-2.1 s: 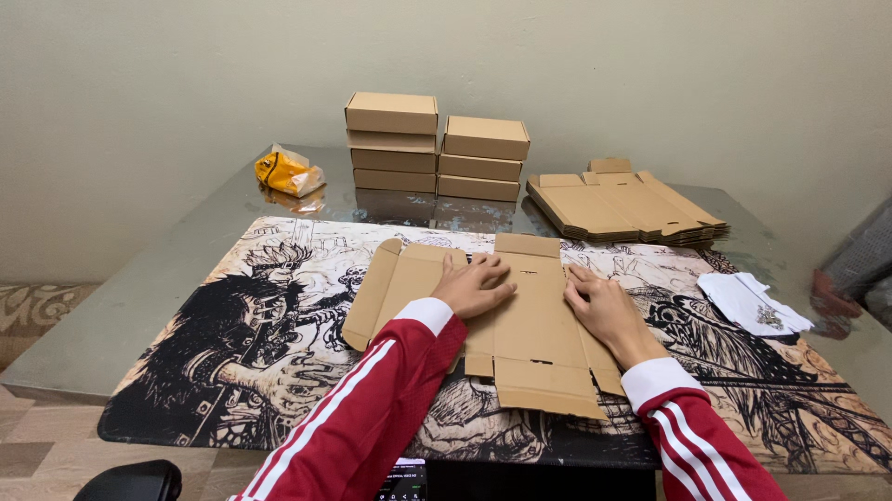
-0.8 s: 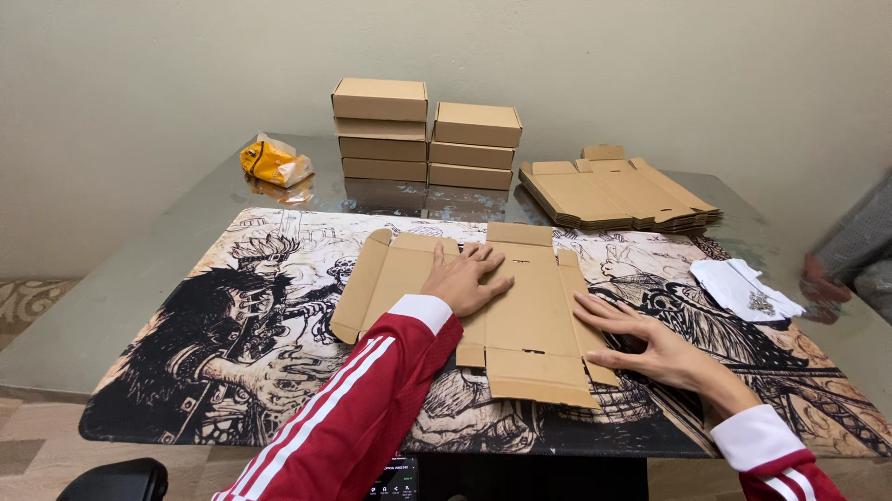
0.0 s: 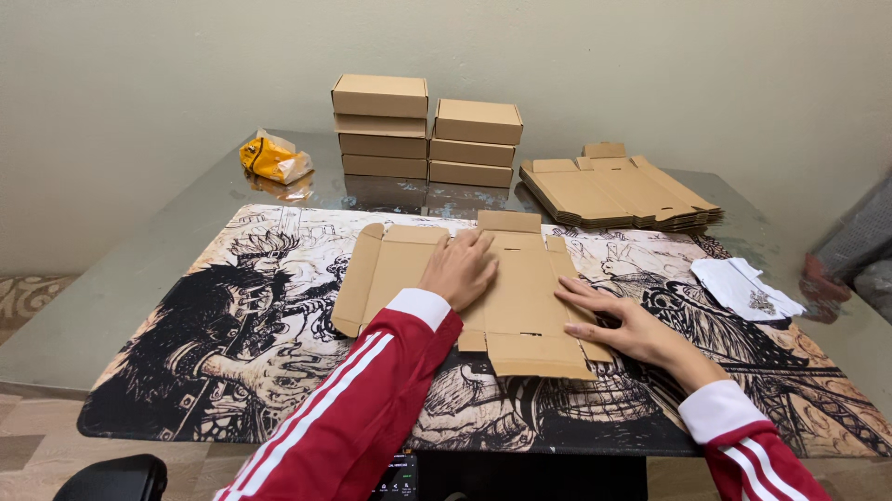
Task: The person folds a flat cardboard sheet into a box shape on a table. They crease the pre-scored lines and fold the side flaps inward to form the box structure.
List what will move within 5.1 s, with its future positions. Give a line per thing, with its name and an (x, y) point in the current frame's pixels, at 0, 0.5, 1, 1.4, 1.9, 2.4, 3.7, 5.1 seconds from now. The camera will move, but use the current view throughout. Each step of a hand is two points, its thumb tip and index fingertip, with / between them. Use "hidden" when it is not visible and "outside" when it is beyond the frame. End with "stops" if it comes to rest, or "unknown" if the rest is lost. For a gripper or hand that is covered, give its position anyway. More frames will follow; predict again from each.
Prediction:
flat die-cut cardboard box sheet: (479, 289) (475, 282) (473, 281) (473, 282) (474, 282) (475, 282) (489, 283) (508, 288)
left hand: (496, 262)/(493, 238) (508, 304)/(497, 268) (502, 293)/(497, 264) (499, 291)/(498, 264) (498, 291)/(498, 265) (500, 291)/(499, 264) (527, 318)/(509, 270) (465, 287)/(458, 260)
right hand: (566, 333)/(554, 290) (553, 324)/(546, 282) (540, 323)/(539, 283) (537, 341)/(540, 292) (487, 340)/(507, 289) (535, 339)/(530, 295) (562, 321)/(551, 279) (477, 318)/(466, 274)

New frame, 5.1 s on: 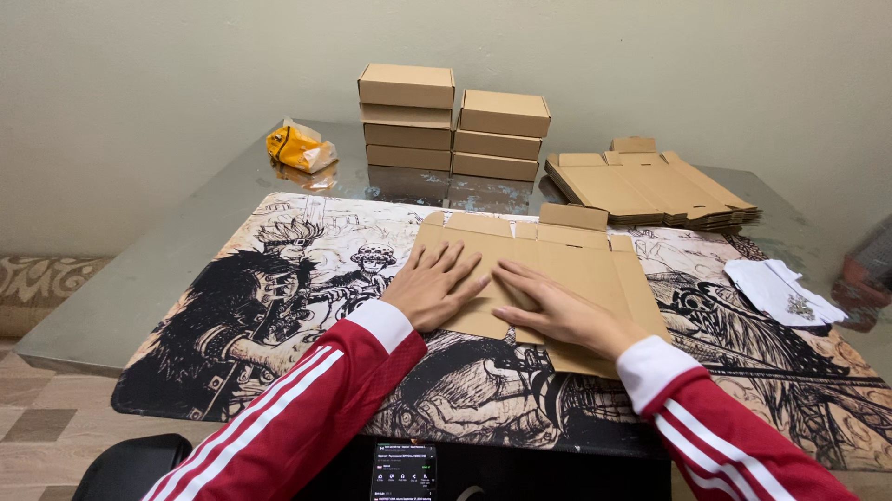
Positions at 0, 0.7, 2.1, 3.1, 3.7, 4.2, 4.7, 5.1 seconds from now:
flat die-cut cardboard box sheet: (532, 285) (532, 286) (531, 292) (529, 305) (520, 306) (508, 301) stops
left hand: (489, 283)/(481, 256) (489, 276)/(473, 243) (480, 241)/(448, 226) (488, 248)/(474, 231) (503, 248)/(476, 249) (491, 239)/(467, 227) (511, 259)/(512, 251) (512, 259)/(514, 246)
right hand: (500, 315)/(490, 270) (519, 321)/(508, 275) (470, 316)/(486, 259) (521, 295)/(527, 261) (507, 264)/(512, 249) (499, 255)/(491, 248) (520, 255)/(526, 243) (519, 248)/(527, 234)

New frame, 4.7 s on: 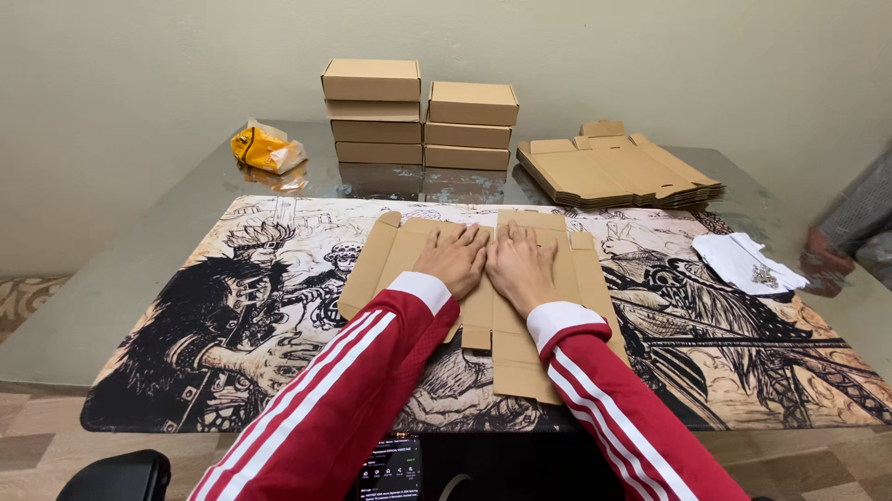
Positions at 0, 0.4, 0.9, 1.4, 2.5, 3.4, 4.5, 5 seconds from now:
left hand: (486, 249)/(488, 241) (487, 249)/(489, 236) (488, 252)/(491, 234) (486, 251)/(490, 232) (488, 249)/(491, 234) (510, 254)/(515, 243) (512, 258)/(517, 244) (508, 262)/(513, 253)
right hand: (495, 244)/(501, 232) (494, 238)/(502, 223) (495, 237)/(505, 225) (496, 237)/(505, 226) (515, 236)/(521, 241) (532, 247)/(541, 235) (548, 250)/(538, 247) (552, 251)/(544, 249)

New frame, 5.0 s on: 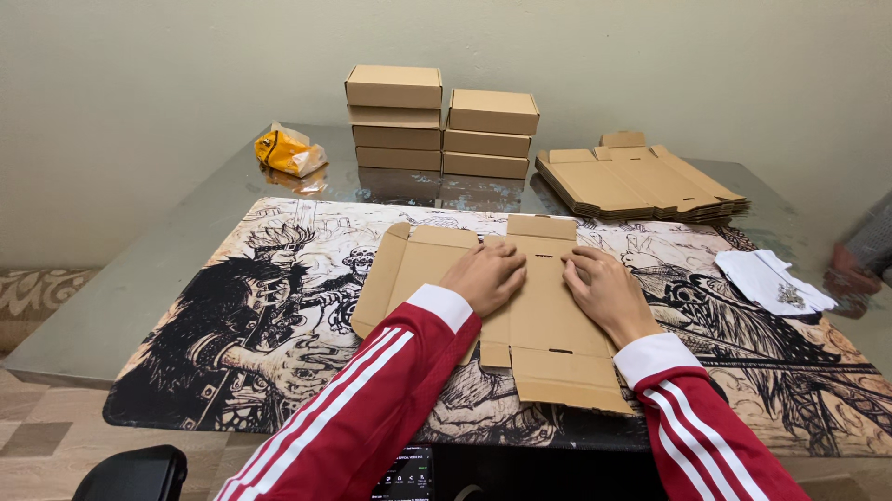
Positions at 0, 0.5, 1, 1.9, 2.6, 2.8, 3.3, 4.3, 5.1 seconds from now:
left hand: (524, 274)/(529, 264) (500, 434)/(521, 336) (519, 330)/(519, 313) (535, 266)/(527, 248) (531, 269)/(526, 246) stops
right hand: (569, 264)/(561, 261) (571, 268)/(565, 260) (569, 268)/(565, 257) (565, 259)/(561, 257) (546, 267)/(553, 246) (541, 261)/(555, 241) (539, 258)/(553, 236) (569, 264)/(579, 282) (602, 337)/(586, 293)

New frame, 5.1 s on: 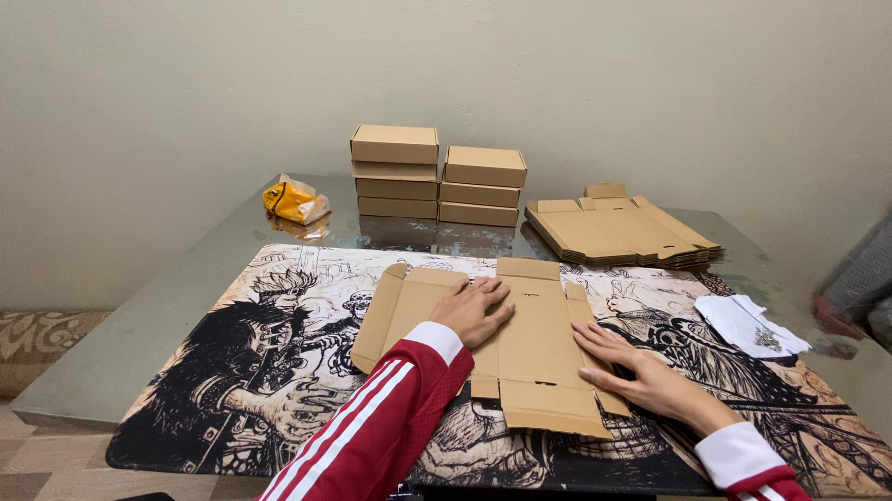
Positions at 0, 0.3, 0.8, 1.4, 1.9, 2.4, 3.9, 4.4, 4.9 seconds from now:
left hand: (514, 308)/(510, 290) (513, 308)/(509, 292) (512, 307)/(510, 287) (507, 303)/(502, 304) (467, 314)/(465, 301) (409, 342)/(413, 311) (414, 344)/(414, 309) (417, 353)/(414, 309) (416, 354)/(414, 310)
right hand: (586, 377)/(570, 334) (579, 389)/(570, 331) (540, 412)/(539, 334) (517, 411)/(487, 382) (531, 408)/(506, 372) (584, 359)/(558, 350) (603, 362)/(597, 337) (610, 367)/(598, 336) (577, 406)/(602, 335)

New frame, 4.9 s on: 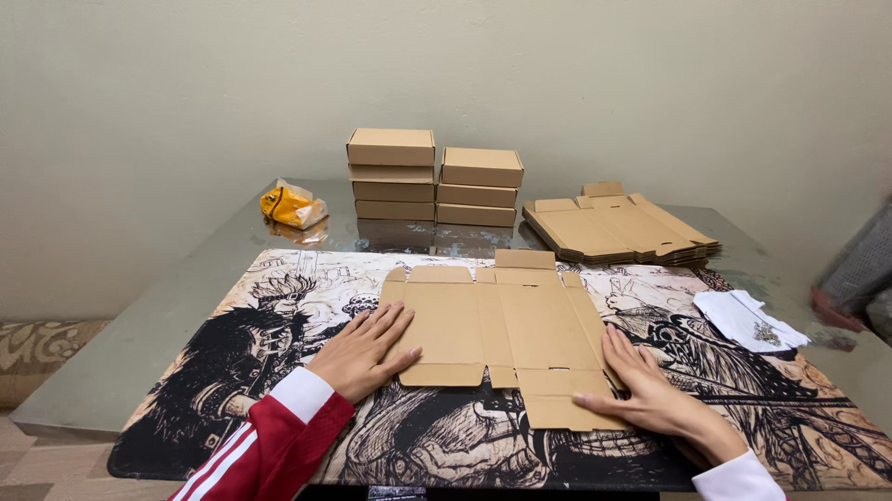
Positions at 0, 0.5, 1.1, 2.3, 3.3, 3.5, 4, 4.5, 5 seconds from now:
flat die-cut cardboard box sheet: (500, 331) (499, 330) (499, 329) (498, 330) (501, 328) (500, 329) (500, 334) (549, 338) (505, 382)
right hand: (579, 404)/(602, 332) (578, 391)/(599, 332) (539, 370)/(561, 336) (481, 362)/(529, 329) (471, 387)/(475, 337) (486, 411)/(472, 366) (627, 363)/(599, 343) (742, 269)/(730, 265) (585, 342)/(590, 321)

